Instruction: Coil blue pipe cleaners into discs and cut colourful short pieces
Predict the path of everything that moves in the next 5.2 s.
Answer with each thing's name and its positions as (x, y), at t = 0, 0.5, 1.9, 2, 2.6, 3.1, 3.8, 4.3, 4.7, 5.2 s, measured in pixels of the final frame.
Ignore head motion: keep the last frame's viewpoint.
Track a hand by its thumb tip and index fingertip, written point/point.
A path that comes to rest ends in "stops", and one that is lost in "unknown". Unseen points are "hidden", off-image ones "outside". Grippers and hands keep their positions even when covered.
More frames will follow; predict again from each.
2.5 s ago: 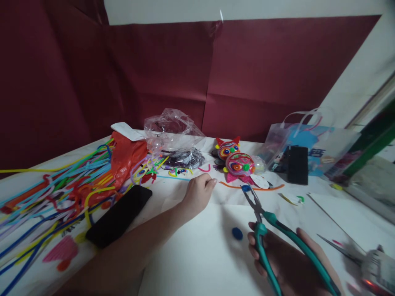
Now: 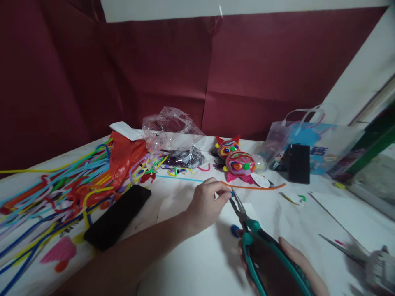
green-handled pliers: (246, 224) (267, 218) (261, 218) stops
blue pipe cleaner disc: (231, 194) (232, 190) (262, 226) (261, 227) (257, 218) (257, 226) (259, 228) (257, 226) (255, 233) (256, 221)
left hand: (230, 194)/(233, 196) (231, 186)/(229, 189) (262, 226)/(258, 230) (261, 227)/(258, 231) (258, 221)/(254, 225) (258, 228)/(253, 230) (258, 228)/(253, 229) (257, 223)/(253, 225) (256, 230)/(252, 230) (258, 217)/(253, 225)
right hand: (274, 237)/(250, 238) (272, 226)/(274, 222) (263, 234)/(256, 234) (262, 235)/(256, 238) (259, 223)/(259, 238) (273, 216)/(274, 218) (277, 220)/(264, 246) (256, 227)/(262, 248) (254, 237)/(258, 253) (257, 222)/(263, 244)

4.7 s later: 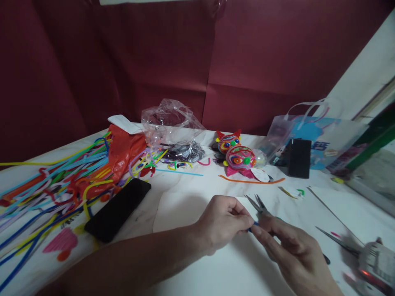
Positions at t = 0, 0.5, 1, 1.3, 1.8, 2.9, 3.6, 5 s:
blue pipe cleaner disc: (254, 225) (256, 213) (256, 223) (251, 213) (255, 218) (251, 215) (251, 220) (226, 217)
left hand: (255, 222)/(251, 223) (258, 210)/(252, 218) (258, 226)/(251, 226) (256, 214)/(249, 216) (257, 218)/(251, 218) (254, 216)/(249, 219) (253, 216)/(247, 218) (228, 215)/(225, 216)
right hand: (253, 228)/(256, 244) (256, 214)/(261, 236) (258, 215)/(261, 229) (259, 210)/(261, 214) (255, 216)/(261, 238) (251, 220)/(251, 233) (250, 218)/(255, 236) (258, 208)/(258, 221)

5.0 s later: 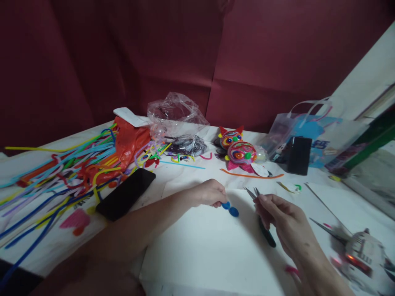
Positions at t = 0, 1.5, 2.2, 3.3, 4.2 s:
blue pipe cleaner disc: (226, 205) hidden hidden (216, 202) (216, 202)
white paper sheet: (209, 234) (214, 209) (209, 205) (188, 195) (188, 195)
left hand: (228, 202)/(226, 203) (230, 235)/(226, 200) (231, 240)/(224, 195) (229, 242)/(225, 200) (203, 176)/(202, 169)
right hand: (257, 195)/(256, 207) (226, 222)/(230, 202) (232, 215)/(233, 197) (226, 221)/(229, 201) (239, 218)/(233, 210)

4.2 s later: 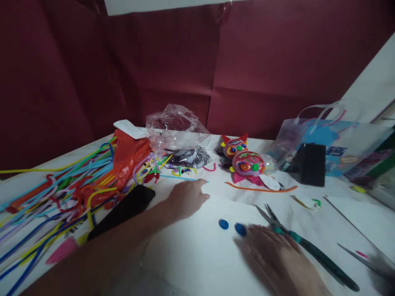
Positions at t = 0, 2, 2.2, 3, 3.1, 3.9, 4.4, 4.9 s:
light blue pipe cleaner: (178, 178) (239, 254) (240, 248) (252, 247) (252, 248) stops
yellow pipe cleaner: hidden hidden hidden hidden hidden (163, 164) (142, 167) hidden
left hand: (207, 195)/(206, 185) (245, 275)/(246, 272) (228, 265)/(230, 266) (190, 174)/(187, 171) (190, 174)/(188, 171) (188, 166)/(186, 166) (174, 156)/(171, 154) unknown
right hand: (252, 246)/(244, 235) (252, 225)/(252, 240) (259, 210)/(256, 217) (254, 217)/(249, 221) (254, 217)/(249, 221) (252, 219)/(247, 221) stops

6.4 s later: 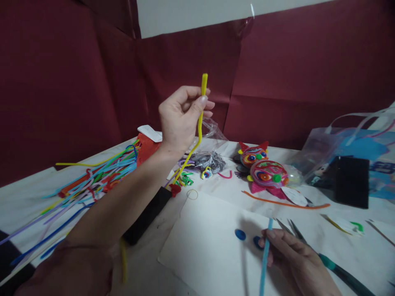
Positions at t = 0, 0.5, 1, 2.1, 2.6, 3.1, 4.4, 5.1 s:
light blue pipe cleaner: (265, 258) (261, 263) (257, 267) (244, 272) (243, 271) (245, 271) (258, 275) (252, 264)
yellow pipe cleaner: (199, 141) (217, 251) (234, 273) (231, 279) (230, 279) (230, 276) (235, 282) (235, 283)
left hand: (206, 96)/(208, 94) (247, 206)/(245, 205) (267, 235)/(259, 230) (262, 240)/(270, 232) (266, 242)/(270, 235) (272, 246)/(262, 250) (274, 255)/(271, 262) (265, 251)/(266, 266)
right hand: (268, 233)/(262, 239) (267, 231)/(267, 245) (263, 234)/(262, 246) (260, 235)/(263, 249) (258, 237)/(259, 248) (262, 236)/(264, 250) (266, 233)/(273, 255) (284, 229)/(283, 237)

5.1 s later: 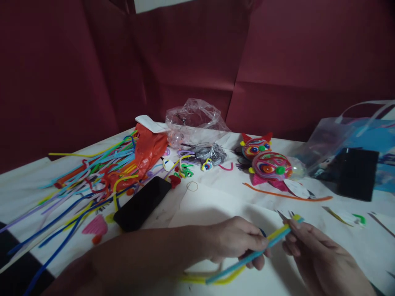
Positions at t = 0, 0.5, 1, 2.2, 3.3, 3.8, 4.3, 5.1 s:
light blue pipe cleaner: (253, 256) (287, 253) (284, 248) hidden (280, 251) (280, 251) (270, 255) (271, 253)
yellow pipe cleaner: (235, 274) (268, 257) (270, 261) hidden (266, 265) (266, 265) (257, 269) (257, 268)
purple pipe cleaner: hidden hidden (174, 153) (168, 165) (175, 166) (159, 162) (160, 125) (159, 110)
left hand: (267, 243)/(268, 258) (241, 230)/(231, 234) (176, 167)/(173, 163) (173, 156)/(171, 158) (180, 182)/(181, 185) (170, 155)/(178, 150) (164, 123)/(167, 125) (155, 98)/(160, 98)
right hand: (288, 222)/(286, 229) (304, 218)/(306, 227) (291, 219)/(289, 235) unknown

